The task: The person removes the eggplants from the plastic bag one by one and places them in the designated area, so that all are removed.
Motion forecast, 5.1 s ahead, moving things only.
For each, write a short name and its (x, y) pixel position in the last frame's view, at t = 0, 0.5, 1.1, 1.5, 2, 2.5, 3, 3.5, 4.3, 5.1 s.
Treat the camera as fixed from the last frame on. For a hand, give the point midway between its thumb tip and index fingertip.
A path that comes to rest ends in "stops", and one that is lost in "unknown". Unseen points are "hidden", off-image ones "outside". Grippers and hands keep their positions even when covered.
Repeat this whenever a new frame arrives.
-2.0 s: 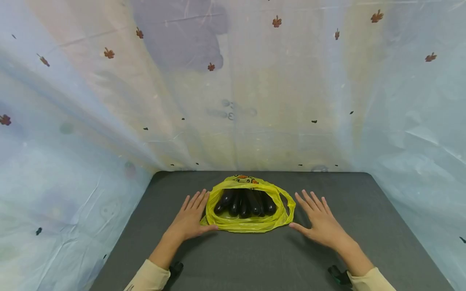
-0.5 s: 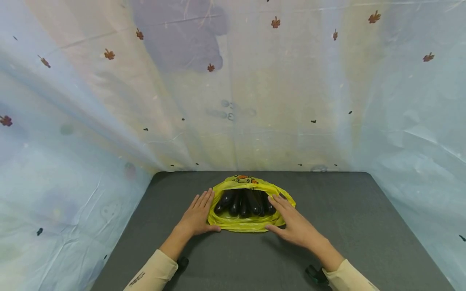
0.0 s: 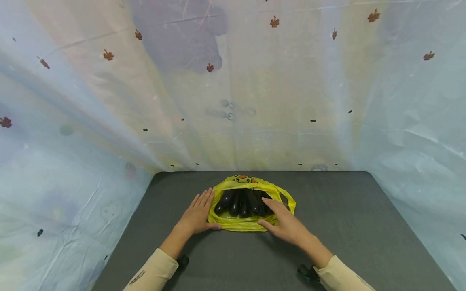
dark purple eggplant: (253, 201) (253, 201) (253, 201) (253, 201) (254, 202) (255, 204) (256, 205) (259, 207) (270, 208) (291, 202)
right hand: (257, 211) (254, 208) (252, 209) (251, 209) (253, 211) (257, 214) (260, 216) (264, 217) (276, 219) (298, 214)

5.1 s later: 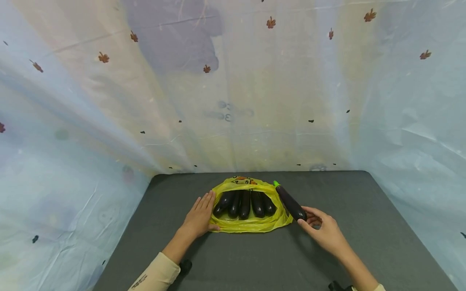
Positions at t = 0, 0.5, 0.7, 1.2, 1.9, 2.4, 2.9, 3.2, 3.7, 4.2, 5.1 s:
dark purple eggplant: (291, 203) (299, 201) (301, 201) (304, 202) (304, 204) (302, 206) stops
right hand: (297, 215) (305, 213) (306, 213) (308, 213) (307, 214) (306, 217) (303, 219) (302, 218) (302, 218) (296, 214) (271, 213)

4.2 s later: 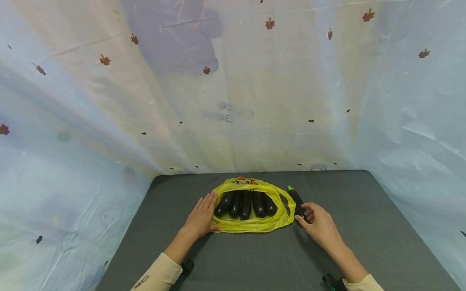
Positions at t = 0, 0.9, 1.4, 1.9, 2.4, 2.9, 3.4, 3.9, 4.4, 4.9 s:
right hand: (296, 214) (272, 213) (267, 210) (268, 209) (268, 209) (267, 209) (267, 209) (267, 209) (269, 207) (271, 208)

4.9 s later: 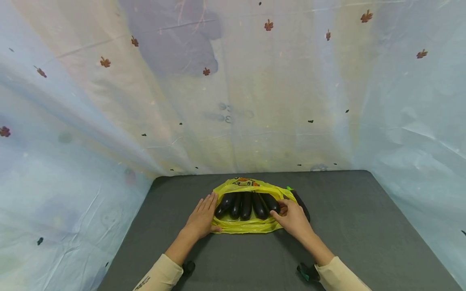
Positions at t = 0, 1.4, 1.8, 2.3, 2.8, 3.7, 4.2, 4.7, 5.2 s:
dark purple eggplant: (271, 203) (278, 208) (283, 209) (291, 201) (300, 195) (307, 200) (306, 204) stops
right hand: (272, 208) (285, 217) (290, 218) (299, 211) (307, 207) (313, 211) (312, 213) (310, 216) (310, 218)

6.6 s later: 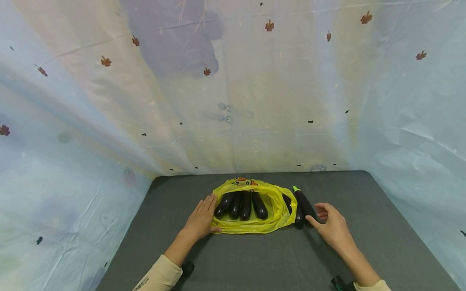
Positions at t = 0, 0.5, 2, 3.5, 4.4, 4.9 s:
right hand: (308, 213) (296, 213) (268, 215) (262, 214) stops

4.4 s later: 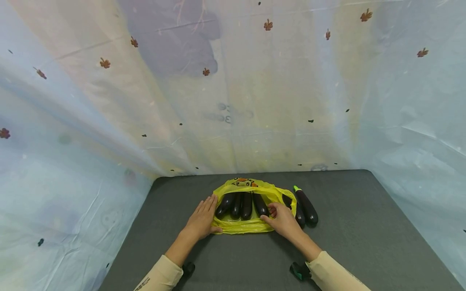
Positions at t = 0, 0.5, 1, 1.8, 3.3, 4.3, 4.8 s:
dark purple eggplant: (261, 205) (261, 206) (261, 206) (263, 206) (272, 212) (283, 210) (291, 205)
right hand: (261, 214) (260, 214) (262, 214) (266, 215) (278, 223) (292, 221) (298, 217)

